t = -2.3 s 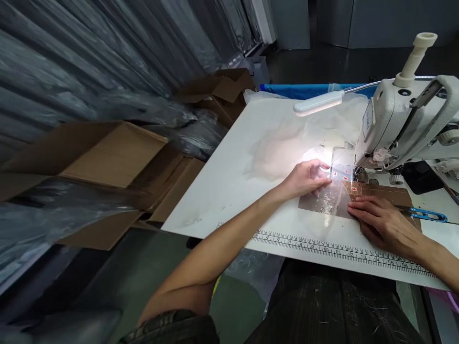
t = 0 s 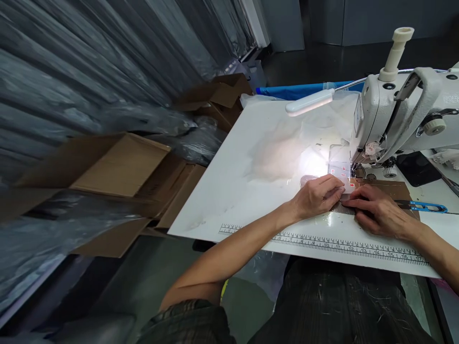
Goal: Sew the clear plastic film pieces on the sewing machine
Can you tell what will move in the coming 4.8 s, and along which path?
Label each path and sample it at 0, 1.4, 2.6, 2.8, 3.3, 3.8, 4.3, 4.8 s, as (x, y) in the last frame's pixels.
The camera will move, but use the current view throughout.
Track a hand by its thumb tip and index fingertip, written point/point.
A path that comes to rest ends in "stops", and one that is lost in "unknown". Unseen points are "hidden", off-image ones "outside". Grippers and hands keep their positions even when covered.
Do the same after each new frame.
left hand: (343, 190)/(341, 192) (343, 201)/(347, 200) (346, 205)/(345, 202) (345, 188)/(343, 186) (346, 174)/(343, 172) (340, 209)/(340, 204) (341, 186)/(337, 191) (341, 199)/(341, 201)
right hand: (360, 208)/(345, 209) (360, 198)/(346, 195) (360, 202)/(345, 197) (357, 205)/(343, 204) (357, 204)/(343, 197) (359, 198)/(343, 185) (366, 198)/(350, 195) (362, 208)/(345, 206)

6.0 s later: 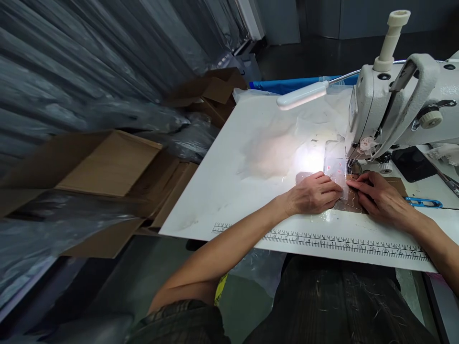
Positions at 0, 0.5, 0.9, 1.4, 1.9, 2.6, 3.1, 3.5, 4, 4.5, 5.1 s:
translucent film piece: (342, 187) (341, 188) (339, 191) (340, 188) (340, 188) (340, 179) stops
left hand: (338, 195)/(339, 196) (338, 196)/(337, 197) (339, 200)/(336, 189) (338, 190)/(336, 183) (340, 188)/(339, 179) (342, 181)/(344, 170) (342, 181)/(344, 171) (342, 180)/(343, 170) (337, 192)/(338, 193) (342, 187)/(341, 191) (338, 196)/(339, 194)
right hand: (358, 191)/(345, 182) (360, 195)/(344, 190) (357, 196)/(343, 193) (357, 196)/(344, 193) (357, 197)/(343, 193) (358, 191)/(344, 185) stops

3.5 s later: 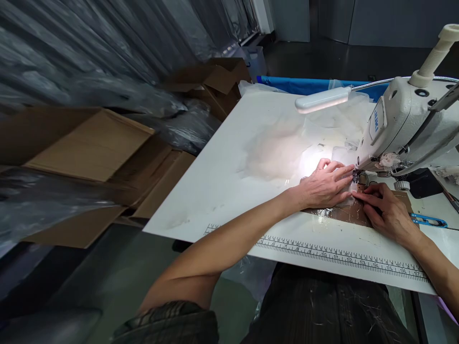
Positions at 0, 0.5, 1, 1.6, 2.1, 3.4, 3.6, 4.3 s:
translucent film piece: (349, 186) (350, 188) (351, 186) (350, 188) (349, 183) (345, 161) (344, 159) (344, 155)
left hand: (350, 191)/(350, 180) (344, 203)/(344, 203) (350, 199)/(347, 202) (345, 207)/(344, 205) (342, 207)/(346, 205) (347, 198)/(345, 185) (347, 198)/(345, 184) (347, 196)/(350, 175)
right hand: (365, 202)/(351, 195) (366, 202)/(351, 194) (366, 204)/(352, 193) (365, 203)/(352, 194) (364, 203)/(352, 193) (367, 195)/(358, 186) (372, 185)/(367, 191) (377, 188)/(372, 187)

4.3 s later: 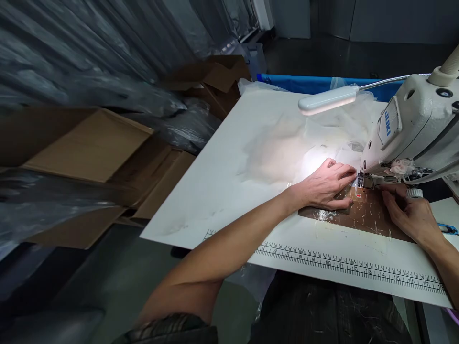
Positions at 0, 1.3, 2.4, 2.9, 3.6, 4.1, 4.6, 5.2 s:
translucent film piece: (349, 157) (346, 136) hidden hidden hidden hidden hidden hidden
translucent film piece: hidden hidden (288, 154) (303, 173) (340, 204) (342, 210) (360, 216) (339, 205)
left hand: (352, 200)/(355, 178) (352, 125)/(349, 123) (272, 149)/(273, 139) (294, 159)/(297, 166) (327, 204)/(332, 202) (320, 187)/(318, 192) (335, 251)/(340, 220) (286, 210)/(283, 216)
right hand: (384, 192)/(379, 191) (380, 195)/(373, 192) (375, 203)/(370, 195) unknown

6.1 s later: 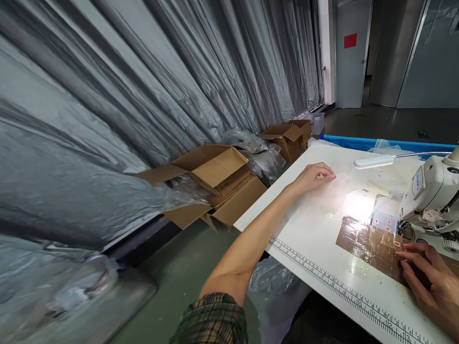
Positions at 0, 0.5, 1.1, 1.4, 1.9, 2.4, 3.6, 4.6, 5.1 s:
translucent film piece: (374, 248) (374, 252) (388, 258) (377, 263) (377, 263) (377, 263) (377, 263) (410, 262) (409, 321)
translucent film piece: (334, 194) (334, 222) (308, 216) (308, 222) (299, 222) (301, 224) (325, 202) (323, 190) (323, 190)
left hand: (335, 177)/(332, 183) (322, 228)/(326, 215) (291, 215)/(282, 220) (291, 228)/(278, 232) (283, 237)/(273, 244) (282, 237)/(272, 245) (331, 209)/(322, 181) (405, 243)/(396, 241) (425, 287)/(414, 282)
right hand: (405, 264)/(395, 257) (376, 276)/(363, 253) (402, 273)/(405, 272) (342, 228)/(341, 197) (327, 177)/(329, 184) (319, 212)/(321, 181) (333, 241)/(326, 229) outside/(446, 275) unknown

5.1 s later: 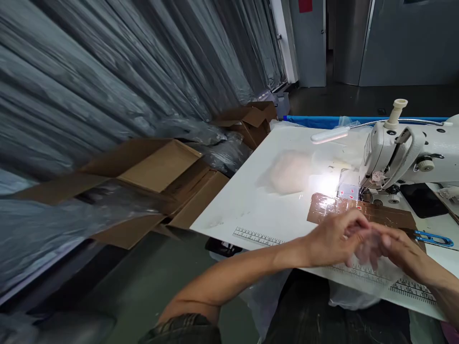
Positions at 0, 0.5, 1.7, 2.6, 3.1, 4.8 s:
translucent film piece: (362, 268) (353, 220) (326, 226) (294, 212) (333, 226) (343, 212)
translucent film piece: (288, 173) (288, 173) (296, 175) (280, 166) (279, 179) (279, 179)
left hand: (374, 238)/(367, 236) (329, 192)/(334, 189) (287, 177)/(288, 176) (264, 125)/(269, 135) (345, 253)/(345, 251) (357, 181)/(349, 184)

